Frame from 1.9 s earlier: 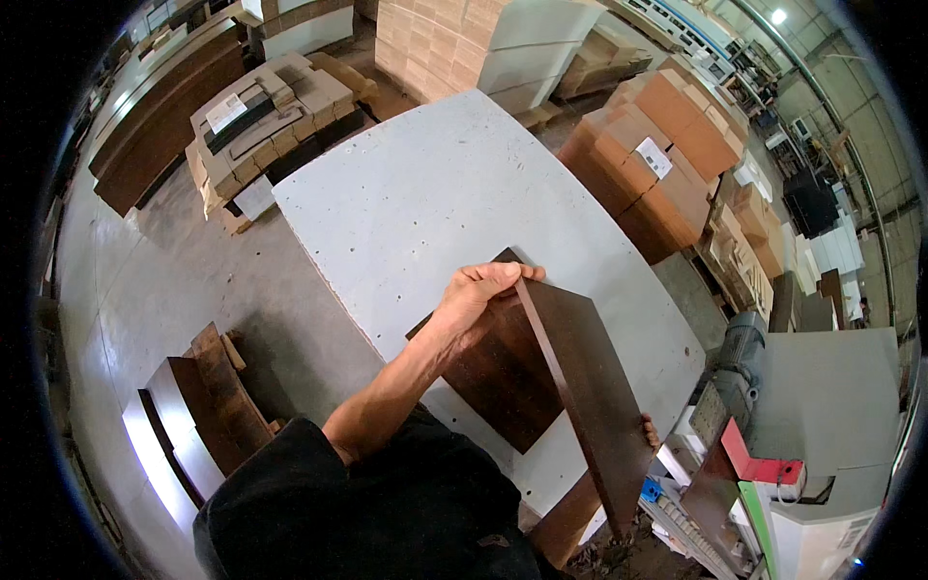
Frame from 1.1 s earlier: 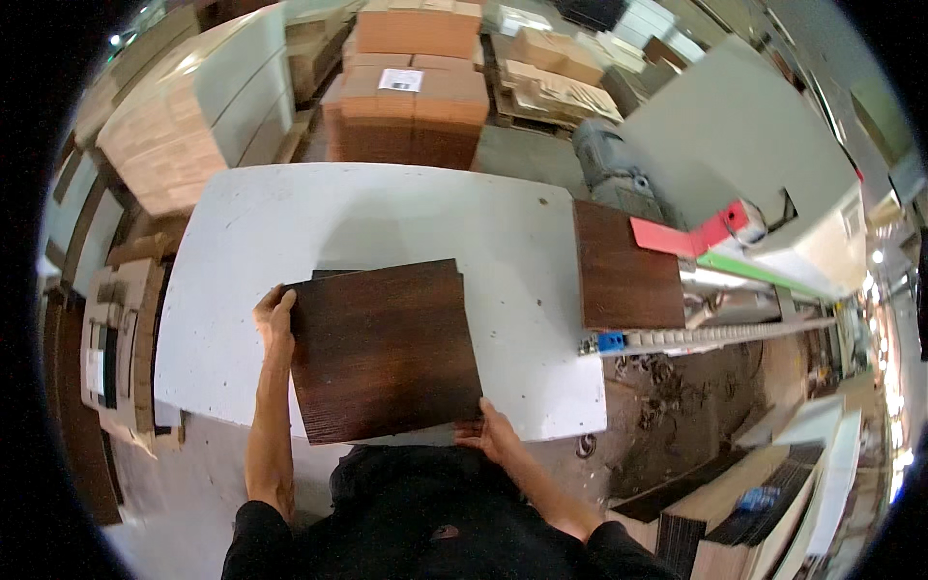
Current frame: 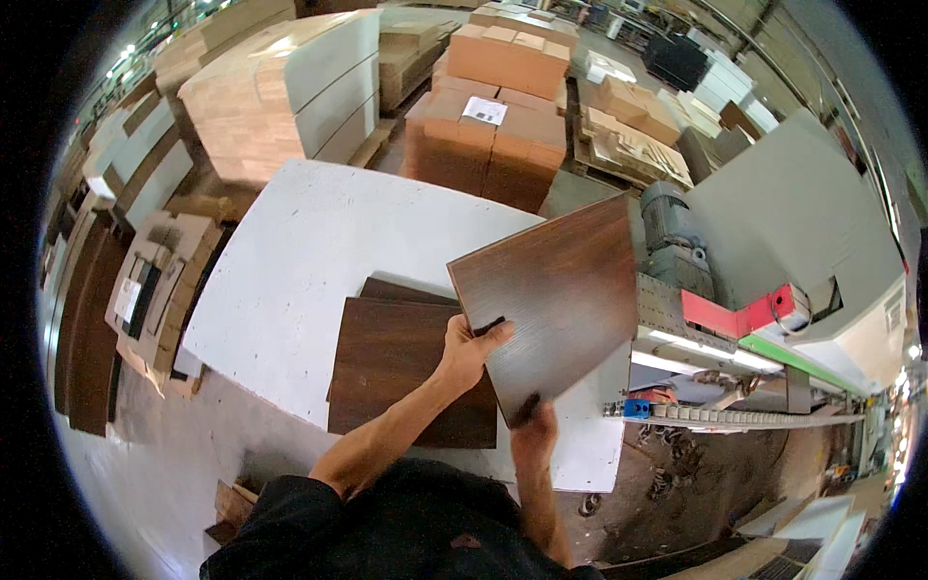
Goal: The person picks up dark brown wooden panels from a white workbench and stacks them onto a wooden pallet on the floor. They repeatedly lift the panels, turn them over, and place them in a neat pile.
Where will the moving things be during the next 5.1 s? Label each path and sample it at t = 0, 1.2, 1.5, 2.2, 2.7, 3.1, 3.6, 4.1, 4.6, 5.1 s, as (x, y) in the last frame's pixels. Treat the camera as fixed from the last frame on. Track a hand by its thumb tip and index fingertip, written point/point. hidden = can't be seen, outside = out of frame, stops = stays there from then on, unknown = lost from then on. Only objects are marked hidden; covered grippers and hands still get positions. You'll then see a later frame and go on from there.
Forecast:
dark brown wooden panel: (555, 300) (508, 359) (484, 325) (420, 375) (414, 372) (414, 372) (414, 372) (414, 372) hidden hidden
dark brown wooden panel: hidden hidden hidden (679, 335) (679, 335) (631, 325) (504, 292) (482, 324) (358, 369) (360, 369)
left hand: (509, 323)/(509, 329) (380, 399)/(429, 353) (381, 347)/(355, 319) (352, 333)/(340, 316) (352, 332)/(334, 309) (457, 319)/(451, 311) (499, 323)/(497, 329) (416, 340)/(441, 312) (368, 310)/(361, 298) (372, 353)/(343, 336)
right hand: (553, 402)/(539, 384) (570, 312)/(555, 292) (552, 379)/(531, 367) (542, 415)/(532, 414) (636, 376)/(621, 371) (583, 383)/(582, 373) (568, 375)/(537, 356) (585, 331)/(553, 310) (522, 420)/(514, 421) (500, 374)/(525, 364)

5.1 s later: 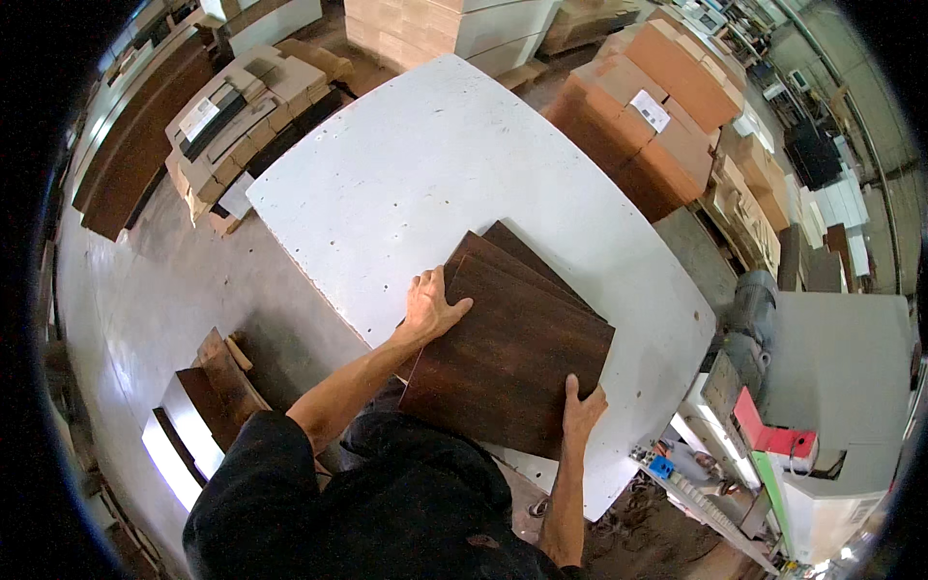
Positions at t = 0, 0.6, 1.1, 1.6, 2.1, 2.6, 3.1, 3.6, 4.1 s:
dark brown wooden panel: (508, 355) (398, 346) (375, 410) hidden hidden hidden hidden hidden hidden
stack of dark brown wooden panels: hidden (432, 343) (441, 336) (547, 325) (538, 339) (541, 360) (526, 382) (530, 378) (535, 327)
left hand: (465, 302)/(440, 269) (368, 351)/(350, 360) (391, 380)/(355, 353) (461, 365)/(430, 287) (474, 370)/(420, 276) (430, 369)/(426, 320) (382, 344)/(405, 329) (439, 410)/(416, 326) (471, 360)/(421, 259)
right hand: (573, 380)/(595, 380) (504, 348)/(535, 332) (562, 327)/(541, 316) (659, 372)/(662, 327) (653, 381)/(663, 318) (639, 382)/(648, 346) (639, 398)/(645, 357) (639, 387)/(650, 349) (678, 365)/(673, 345)

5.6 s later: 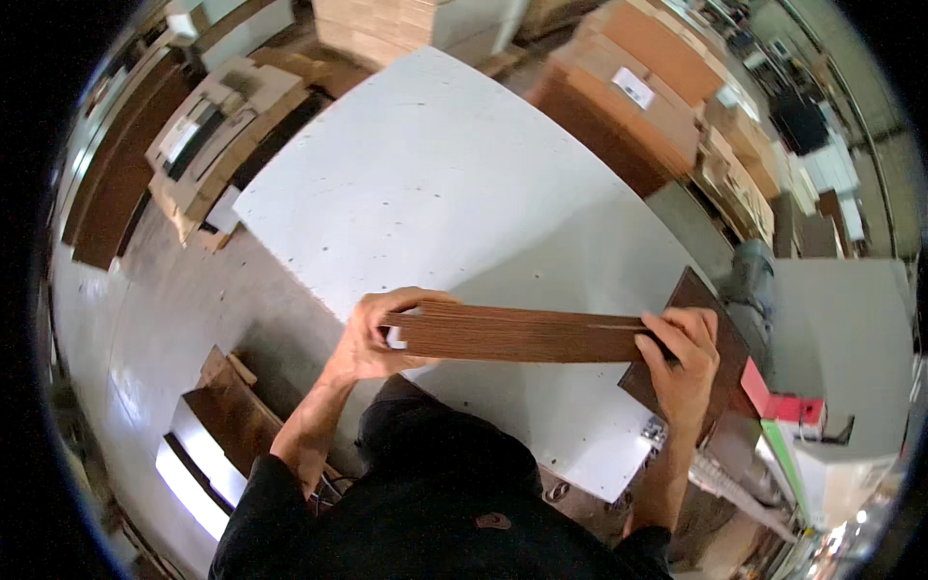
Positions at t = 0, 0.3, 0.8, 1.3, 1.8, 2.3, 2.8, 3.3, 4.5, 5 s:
stack of dark brown wooden panels: (522, 336) (519, 341) (515, 343) (528, 317) (536, 288) (516, 296) (532, 272) (504, 322) (497, 289) (503, 314)
dark brown wooden panel: hidden hidden hidden (294, 265) (262, 147) (438, 141) (477, 134) stops
dark brown wooden panel: (696, 355) (696, 355) (696, 355) (696, 355) (696, 355) (696, 355) (696, 355) (643, 339) (503, 247) (562, 301)
left hand: (442, 360)/(450, 302) (442, 370)/(455, 296) (396, 342)/(424, 312) (204, 245)/(200, 233) (176, 143)/(176, 140) (403, 78)/(386, 71) (442, 275)/(456, 205) (406, 297)/(409, 253) (431, 300)/(421, 194) (408, 304)/(404, 239)
right hand: (634, 349)/(648, 321) (608, 365)/(635, 294) (610, 369)/(629, 308) (609, 346)/(642, 307) (616, 336)/(645, 306) (618, 336)/(639, 302) (610, 323)/(639, 299) (667, 296)/(679, 291) (581, 278)/(587, 265) (738, 320)/(738, 319)

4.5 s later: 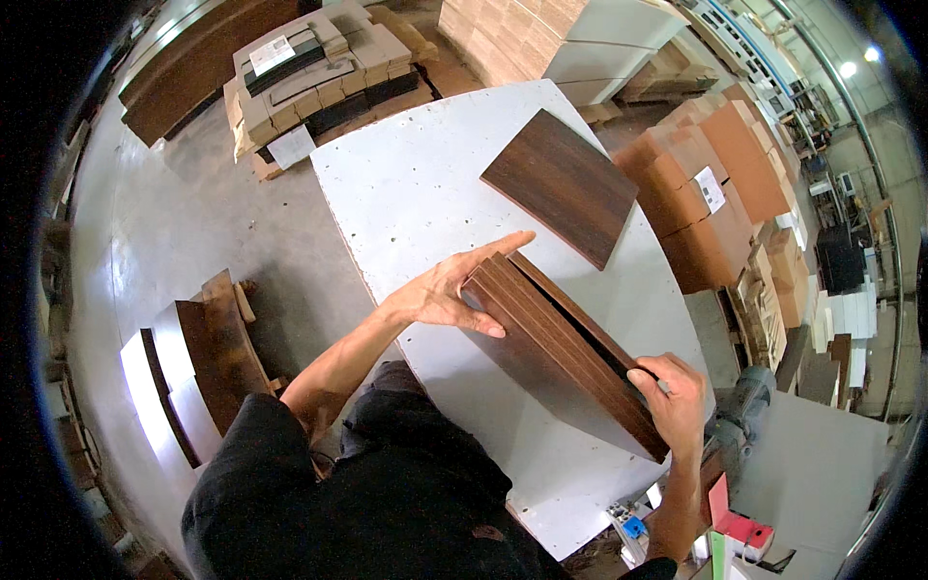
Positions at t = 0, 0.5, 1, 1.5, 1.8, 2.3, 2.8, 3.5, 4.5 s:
stack of dark brown wooden panels: (563, 355) (549, 374) (512, 367) (521, 372) (545, 382) (555, 342) (564, 354) (552, 352) (556, 378)
dark brown wooden panel: (583, 322) (566, 373) (513, 355) (520, 357) hidden hidden hidden hidden hidden
dark brown wooden panel: (700, 505) (700, 505) (687, 496) (686, 441) (689, 368) (583, 317) hidden hidden hidden
left hand: (499, 343)/(525, 240) (473, 337)/(491, 275) (468, 314)/(467, 264) (469, 322)/(474, 271) (475, 341)/(486, 283) (495, 338)/(514, 253) (499, 346)/(514, 249) (477, 335)/(483, 286) (479, 419)/(451, 350)
right hand: (635, 371)/(643, 361) (730, 437)/(730, 436) (718, 439)/(717, 441) (706, 364)/(704, 373) (718, 288)/(721, 302) (558, 251)/(570, 262) (687, 464)/(683, 420) (589, 433)/(606, 418) (641, 416)/(621, 385)

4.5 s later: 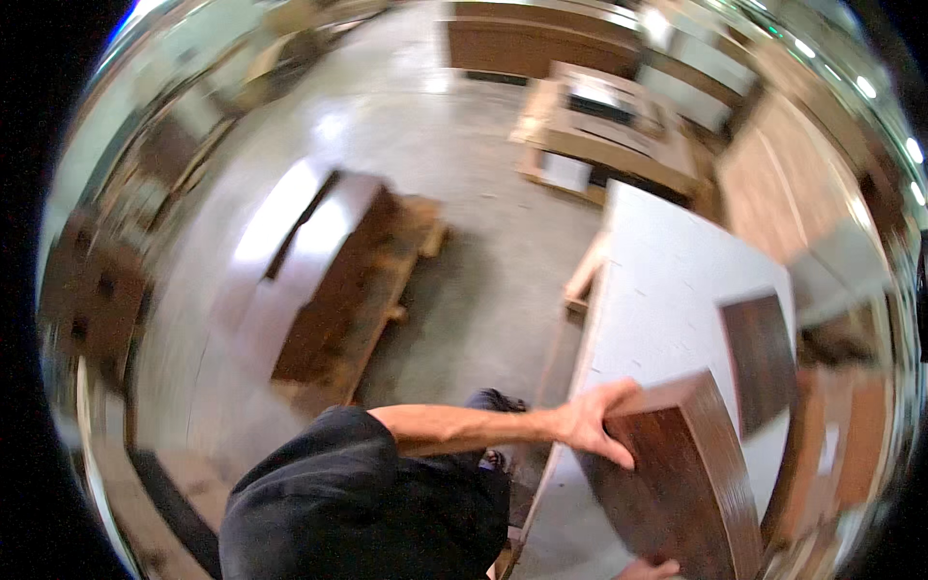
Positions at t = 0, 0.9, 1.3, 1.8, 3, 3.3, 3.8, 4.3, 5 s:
stack of dark brown wooden panels: (674, 486) (330, 466) (314, 406) (316, 313) (300, 249) (301, 256) (296, 262) stops
left hand: (622, 461)/(635, 396) (277, 467)/(290, 462) (265, 413)/(281, 417) (280, 332)/(294, 347) (298, 273)/(289, 290) (320, 281)/(326, 290) (307, 283)/(313, 291) (308, 285)/(313, 291) (342, 286)/(347, 298)
right hand: (684, 573)/(691, 537) (416, 468)/(453, 465) (388, 384)/(416, 398) (362, 267)/(386, 279) (322, 218)/(336, 223) (318, 220)/(333, 220) (313, 226)/(328, 217) (316, 225)/(327, 217) (354, 224)/(362, 222)

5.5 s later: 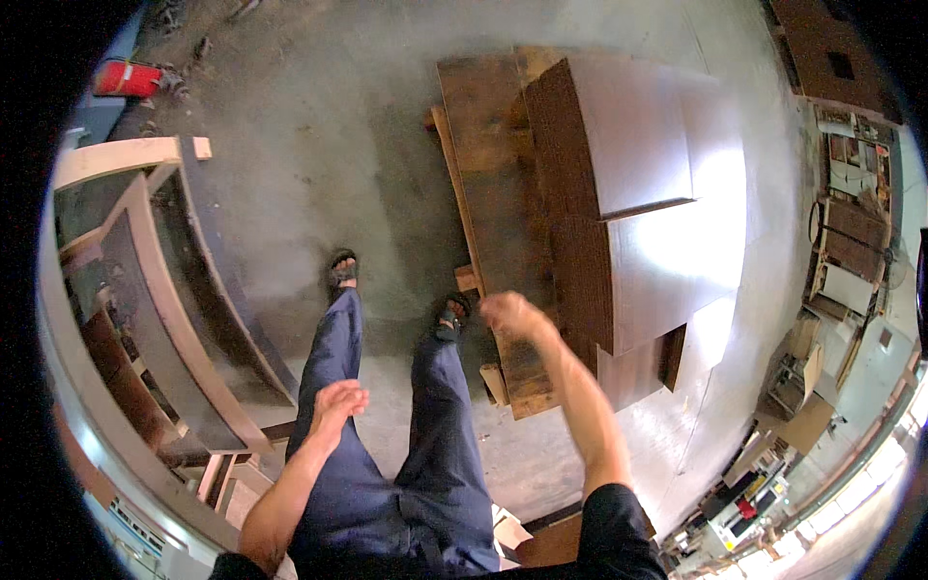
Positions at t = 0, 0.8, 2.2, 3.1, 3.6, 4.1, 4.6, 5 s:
left hand: (360, 390)/(360, 383) (360, 422)/(369, 416) unknown
right hand: (492, 309)/(490, 308) (462, 328)/(470, 336) unknown

